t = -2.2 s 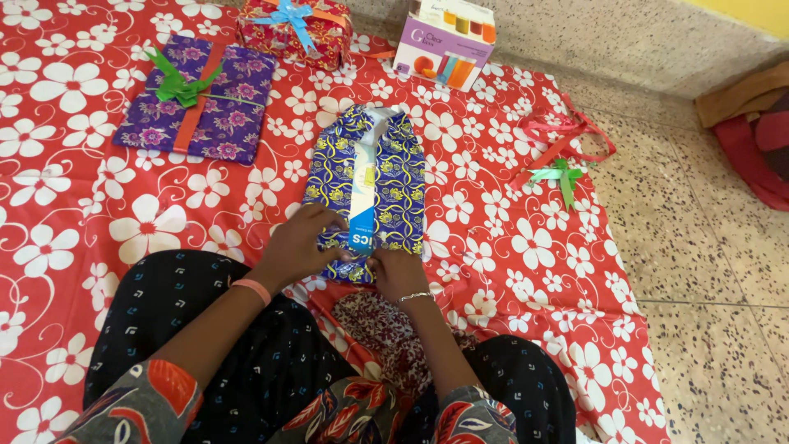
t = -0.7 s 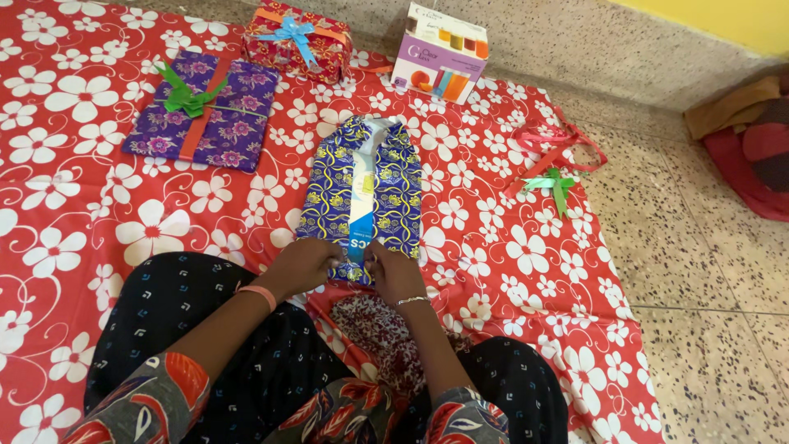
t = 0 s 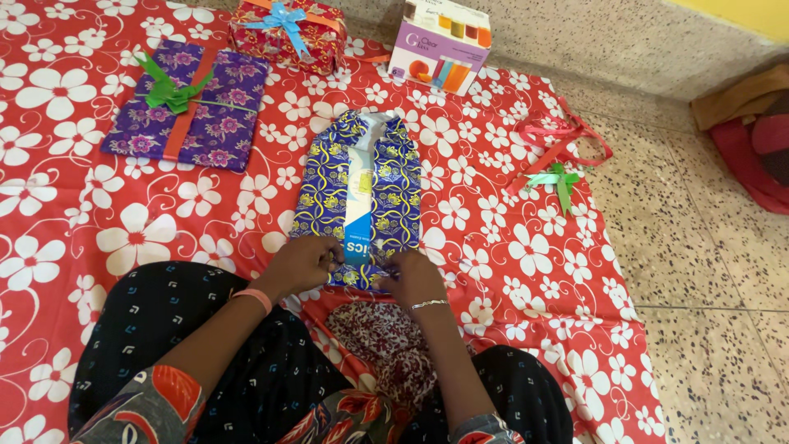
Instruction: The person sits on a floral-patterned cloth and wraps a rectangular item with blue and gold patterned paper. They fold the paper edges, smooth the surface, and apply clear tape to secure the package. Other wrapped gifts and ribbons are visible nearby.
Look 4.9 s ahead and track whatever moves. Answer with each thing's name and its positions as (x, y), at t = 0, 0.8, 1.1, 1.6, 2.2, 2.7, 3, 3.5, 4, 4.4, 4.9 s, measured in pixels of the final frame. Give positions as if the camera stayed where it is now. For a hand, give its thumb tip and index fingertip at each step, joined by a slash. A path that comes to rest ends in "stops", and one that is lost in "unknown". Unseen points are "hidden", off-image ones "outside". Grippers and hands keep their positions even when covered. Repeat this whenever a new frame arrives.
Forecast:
left hand: (332, 267)/(339, 261) (349, 266)/(346, 267) (350, 272)/(348, 268) (354, 274)/(356, 251) (335, 273)/(337, 263) (332, 273)/(343, 225) (345, 278)/(352, 232) (344, 274)/(360, 227) (350, 259)/(362, 226) (352, 273)/(363, 236) (357, 279)/(367, 239)
right hand: (378, 285)/(388, 269) (377, 269)/(373, 263) (365, 279)/(368, 266) (370, 273)/(369, 263) (372, 266)/(370, 265) (368, 271)/(375, 261) (363, 270)/(395, 225) (359, 266)/(377, 231) (358, 271)/(376, 233) (368, 257)/(376, 236) (368, 290)/(375, 270)

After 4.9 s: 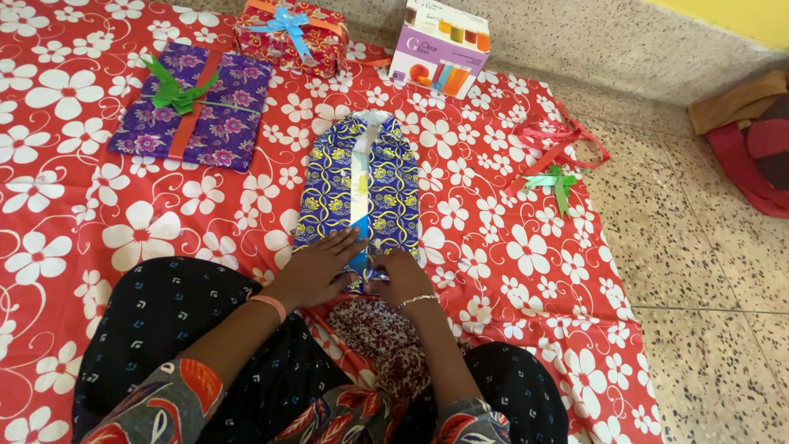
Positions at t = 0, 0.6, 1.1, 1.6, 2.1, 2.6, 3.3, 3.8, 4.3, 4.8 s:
blue and gold patterned wrapping paper: (360, 202) (362, 206) (362, 218) (361, 221) (362, 219) (361, 222) (360, 220) (356, 210) (364, 204) (364, 203)
left hand: (356, 277)/(366, 238) (351, 304)/(350, 247) (349, 326)/(339, 310) (342, 344)/(345, 306) (359, 334)/(392, 288) (353, 342)/(383, 299) (364, 310)/(378, 297) (363, 286)/(355, 287) (342, 250)/(349, 217) (342, 305)/(340, 260)
right hand: (367, 288)/(375, 268) (371, 315)/(375, 288) (371, 315)/(380, 303) (392, 327)/(380, 299) (404, 323)/(402, 291) (405, 323)/(404, 302) (377, 307)/(383, 301) (386, 300)/(386, 281) (394, 275)/(388, 258) (392, 275)/(388, 260)

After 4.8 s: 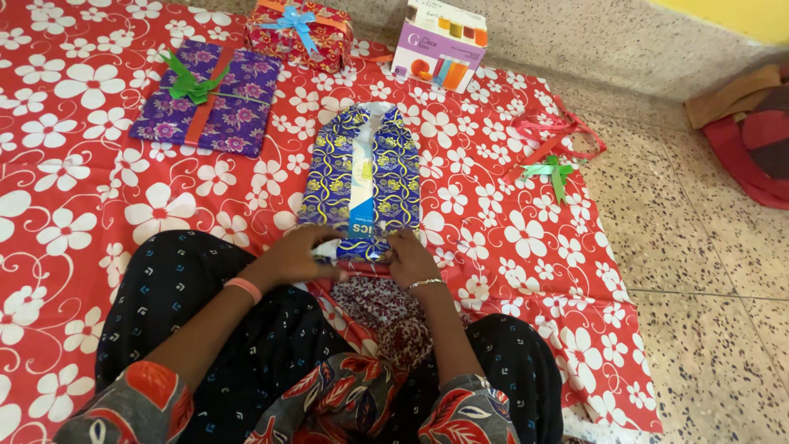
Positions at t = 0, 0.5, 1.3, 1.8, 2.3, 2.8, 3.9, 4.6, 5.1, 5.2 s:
left hand: (342, 278)/(340, 237) (314, 282)/(342, 243) (321, 249)/(327, 227) (331, 233)/(337, 223) (327, 249)/(347, 239) (343, 244)/(354, 235) (355, 247)/(357, 237) stops
right hand: (390, 253)/(386, 239) (392, 250)/(390, 236) (389, 243)/(393, 231) (388, 244)/(392, 231) (381, 249)/(380, 240) (380, 248)/(384, 241) (396, 234)/(411, 247) (387, 262)/(399, 246) (390, 253)/(395, 246) (389, 253)/(394, 246)

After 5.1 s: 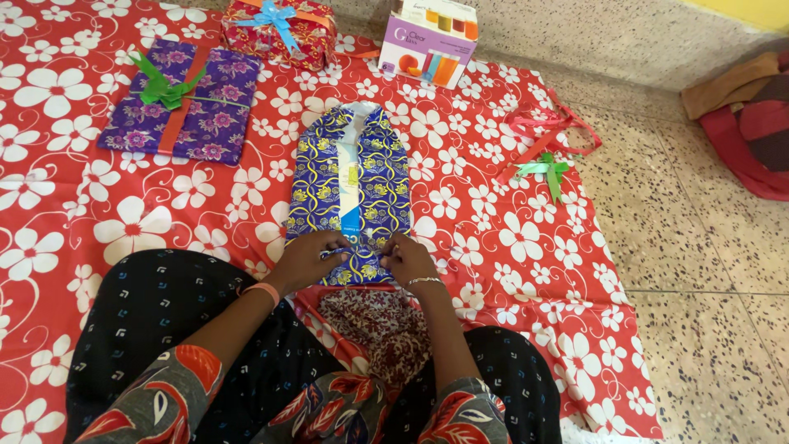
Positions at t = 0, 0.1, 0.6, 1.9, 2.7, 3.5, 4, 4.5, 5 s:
left hand: (346, 259)/(348, 248) (346, 258)/(348, 248) (347, 259)/(347, 249) (339, 276)/(339, 243) (306, 250)/(297, 235) (330, 295)/(325, 255) (328, 260)/(313, 263) (302, 256)/(307, 244) (300, 237)/(297, 235)
right hand: (382, 263)/(387, 255) (381, 263)/(385, 255) (380, 260)/(381, 254) (370, 266)/(371, 262) stops

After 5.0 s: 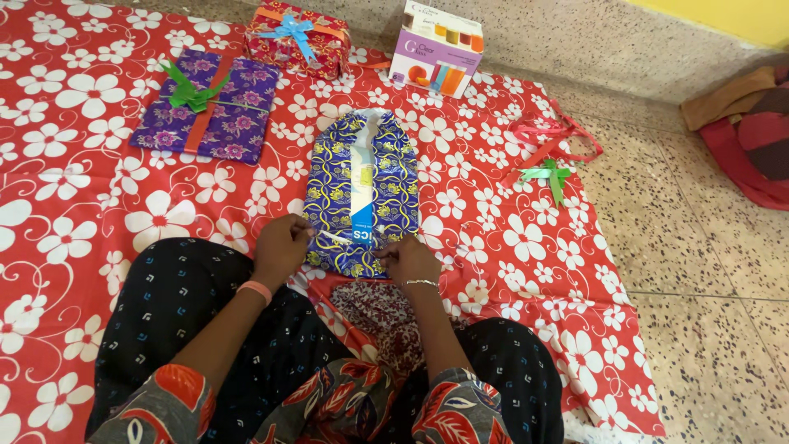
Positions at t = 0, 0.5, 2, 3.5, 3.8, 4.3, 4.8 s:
left hand: (311, 232)/(308, 230) (322, 234)/(315, 230) (314, 245)/(314, 231) (325, 270)/(325, 251) (323, 265)/(333, 242) (332, 260)/(339, 243) (336, 249)/(338, 236)

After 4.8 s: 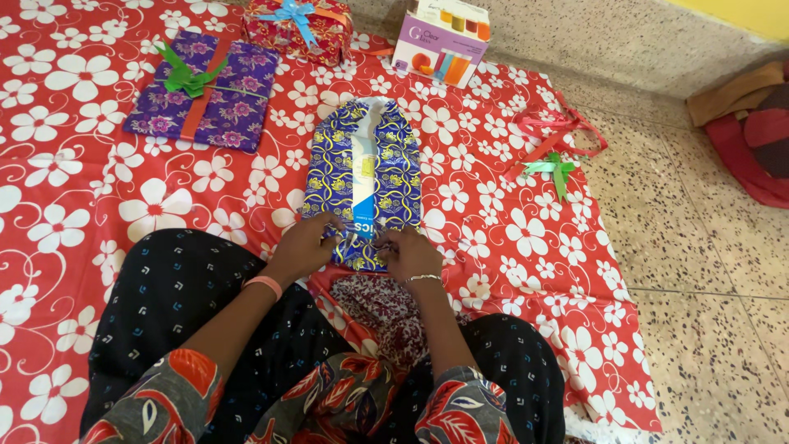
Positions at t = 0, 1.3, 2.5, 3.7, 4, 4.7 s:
left hand: (340, 239)/(342, 226) (344, 243)/(338, 235) (354, 260)/(350, 258) (360, 258)/(356, 255) (360, 259)/(355, 255) (344, 263)/(351, 237)

